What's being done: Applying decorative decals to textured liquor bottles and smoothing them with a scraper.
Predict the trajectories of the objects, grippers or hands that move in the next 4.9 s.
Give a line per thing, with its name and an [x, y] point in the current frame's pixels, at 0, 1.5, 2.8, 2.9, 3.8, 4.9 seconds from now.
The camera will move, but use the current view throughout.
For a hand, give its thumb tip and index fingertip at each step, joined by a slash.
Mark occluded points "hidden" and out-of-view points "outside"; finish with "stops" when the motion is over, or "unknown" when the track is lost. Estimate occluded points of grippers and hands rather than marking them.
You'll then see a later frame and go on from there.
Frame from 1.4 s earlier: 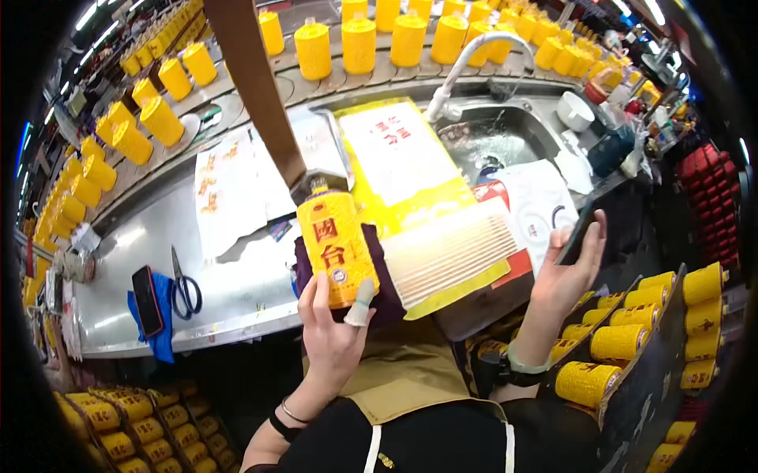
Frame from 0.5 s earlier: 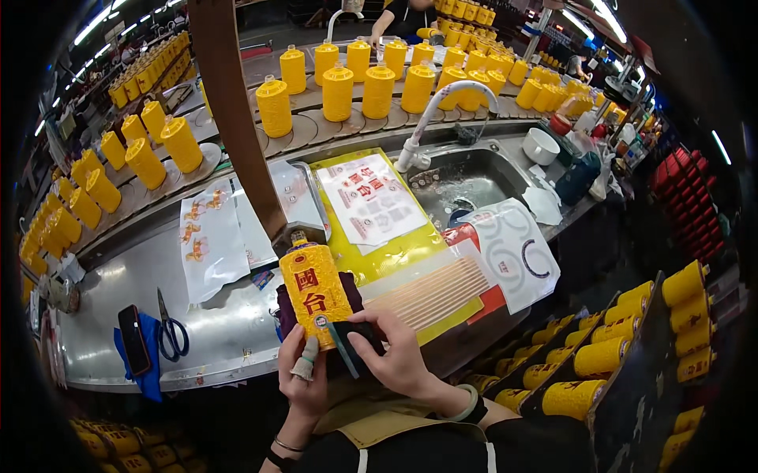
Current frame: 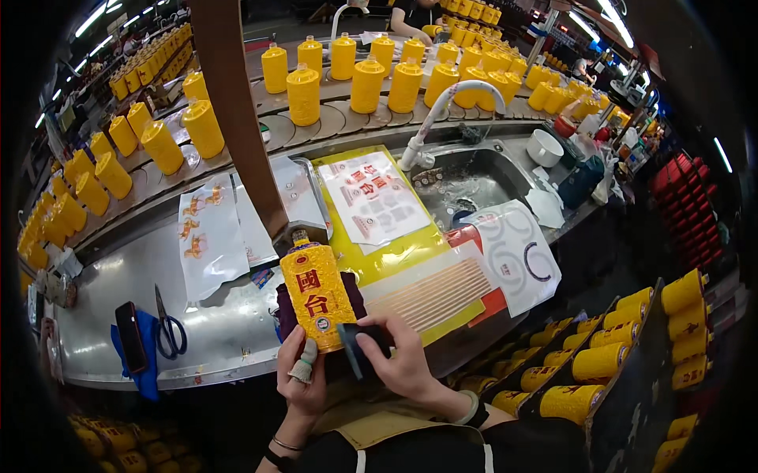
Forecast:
black scraper with green edge: [361, 346] [340, 305] [312, 289] [324, 372] [390, 308] [375, 328]
left hand: [321, 350]/[311, 336] [324, 348]/[297, 326] [333, 354]/[287, 311] [334, 353]/[287, 309] [332, 350]/[322, 325] [319, 352]/[313, 340]
right hand: [361, 335]/[365, 322] [356, 324]/[343, 314] [331, 303]/[316, 302] [350, 372]/[331, 374] [394, 294]/[392, 272] [376, 317]/[373, 299]

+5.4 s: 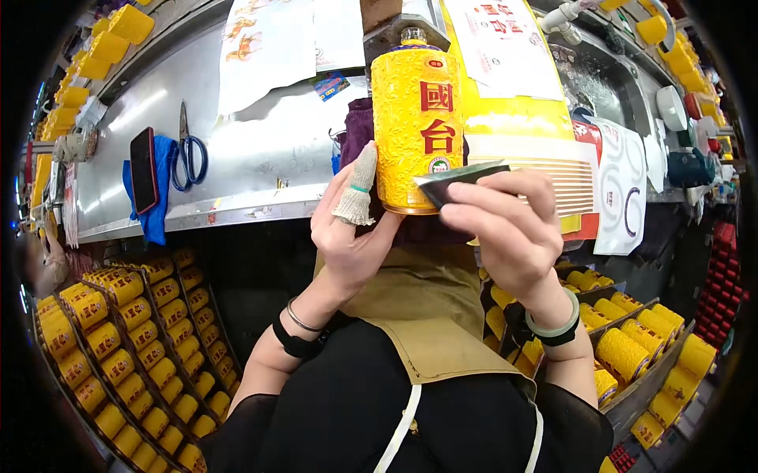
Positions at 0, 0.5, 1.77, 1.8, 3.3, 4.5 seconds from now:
black scraper with green edge: [456, 183] [487, 197] [483, 194] [485, 194] [453, 43] [459, 207]
left hand: [401, 197]/[371, 149] [397, 207]/[396, 189] [425, 205]/[400, 160] [425, 205]/[399, 160] [414, 201]/[370, 145] [386, 206]/[355, 150]
right hand: [472, 223]/[453, 206] [500, 206]/[497, 185] [445, 198]/[467, 170] [447, 198]/[467, 170] [473, 46]/[449, 27] [466, 238]/[463, 221]

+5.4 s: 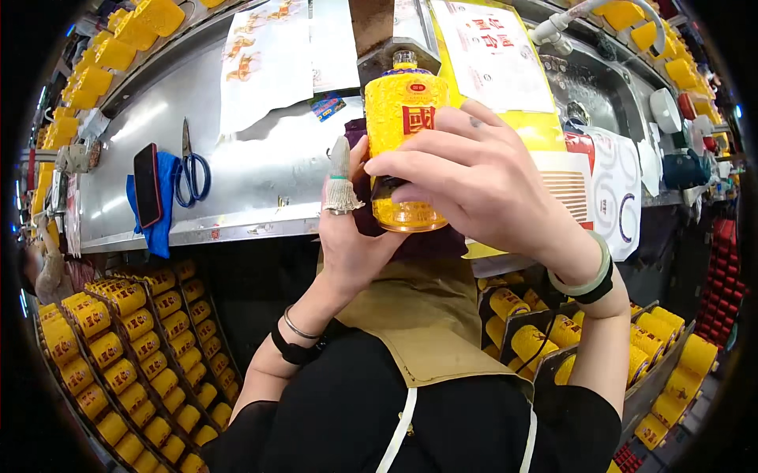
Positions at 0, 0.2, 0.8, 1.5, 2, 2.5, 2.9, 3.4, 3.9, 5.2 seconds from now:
black scraper with green edge: [388, 184] [445, 36] [532, 84] [544, 175] [543, 142] [554, 128] [567, 173] [545, 179] [552, 203] [479, 158]
brown horse decal: [281, 12] [281, 12] [281, 12] [281, 12] [281, 12] [281, 12] [282, 12] [283, 12] hidden [409, 134]
left hand: [416, 218]/[357, 143] [420, 214]/[355, 139] [404, 213]/[356, 144] [427, 223]/[354, 136] [421, 229]/[363, 143] [269, 77]/[245, 50] [292, 19]/[285, 17] [273, 26]/[267, 20] [288, 16]/[285, 15] [399, 150]/[371, 104]
right hand: [412, 162]/[401, 141] [452, 45]/[444, 26] [533, 85]/[546, 57] [557, 166]/[556, 143] [525, 134]/[535, 131] [531, 119]/[522, 101] [544, 158]/[541, 139] [518, 162]/[514, 145] [523, 184]/[524, 168] [436, 137]/[449, 105]

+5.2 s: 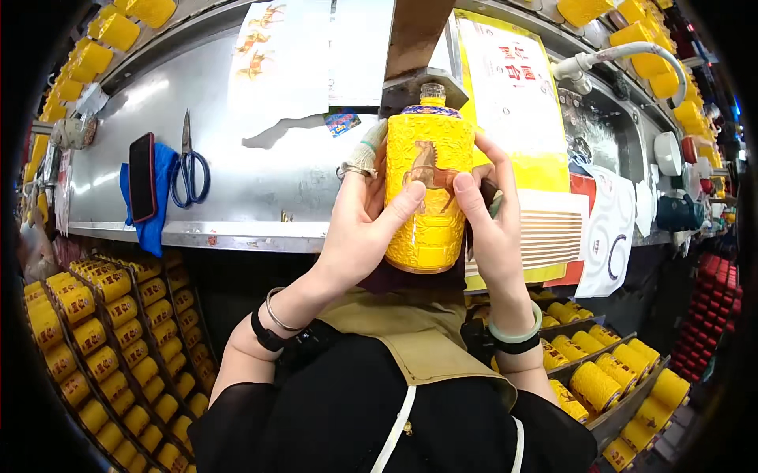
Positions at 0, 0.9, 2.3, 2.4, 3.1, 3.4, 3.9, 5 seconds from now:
black scraper with green edge: [493, 201] [490, 212] [498, 212] [498, 211] [497, 212] [498, 211] [506, 187] [518, 199]
brown horse decal: [431, 174] [436, 178] [440, 182] [440, 181] [439, 182] [444, 188] [439, 180] [431, 180]
left hand: [418, 187]/[391, 130] [426, 191]/[396, 130] [440, 214]/[397, 136] stops
right hand: [455, 177]/[469, 141] [459, 183]/[471, 143] [465, 185]/[477, 146] [465, 185]/[478, 146] [463, 188]/[478, 149] [462, 189]/[477, 150] [507, 174]/[516, 123] [531, 215]/[527, 183]

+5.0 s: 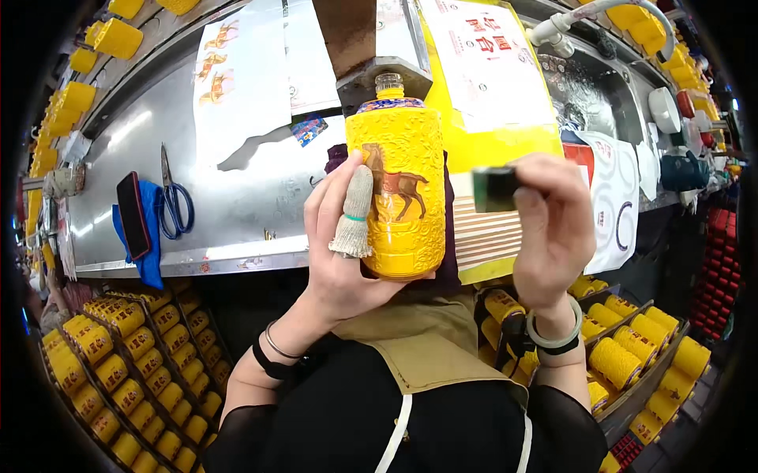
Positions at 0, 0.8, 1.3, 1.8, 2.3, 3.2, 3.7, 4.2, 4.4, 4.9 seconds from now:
black scraper with green edge: [496, 189] [468, 171] [472, 173] [468, 176] [466, 178] [482, 172] [469, 167] [467, 167] [475, 165] [479, 170]
left hand: [426, 261]/[374, 169] [428, 262]/[369, 172] [425, 266]/[361, 168] [424, 264]/[361, 169] [424, 264]/[363, 170] [419, 253]/[363, 171] [410, 252]/[374, 176] [410, 250]/[374, 177] [412, 250]/[375, 177] [427, 278]/[394, 176]
right hand: [515, 206]/[505, 171] [423, 164]/[441, 125] [417, 168]/[441, 124] [412, 174]/[442, 125] [406, 174]/[440, 119] [440, 157]/[448, 121] [401, 173]/[442, 116] [402, 170]/[441, 118] [421, 159]/[443, 117] [443, 152]/[443, 119]

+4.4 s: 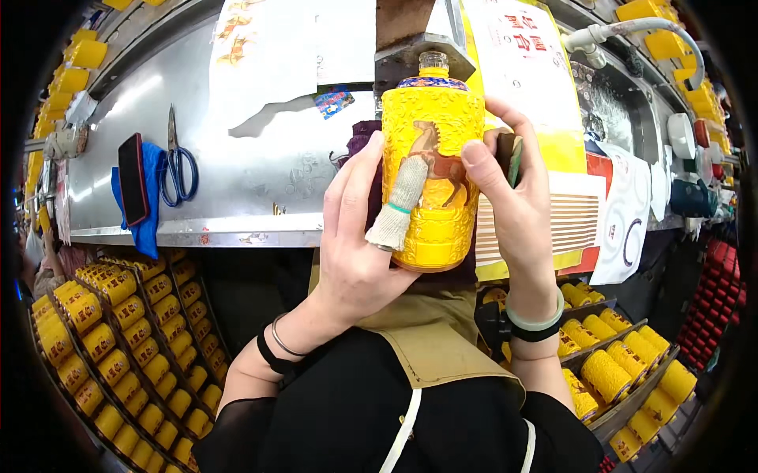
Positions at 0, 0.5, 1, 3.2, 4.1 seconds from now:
black scraper with green edge: [510, 160] [513, 166] [520, 150] [442, 213] [526, 156]
brown horse decal: [437, 164] [439, 169] [434, 166] [409, 161] [412, 162]
left hand: [431, 240]/[407, 158] [444, 270]/[427, 160] [437, 241]/[373, 123] [430, 256]/[398, 155] [434, 237]/[448, 170]
right hand: [459, 146]/[481, 106] [481, 142]/[479, 109] [471, 135]/[486, 95] [463, 218]/[453, 180] [548, 145]/[543, 108]

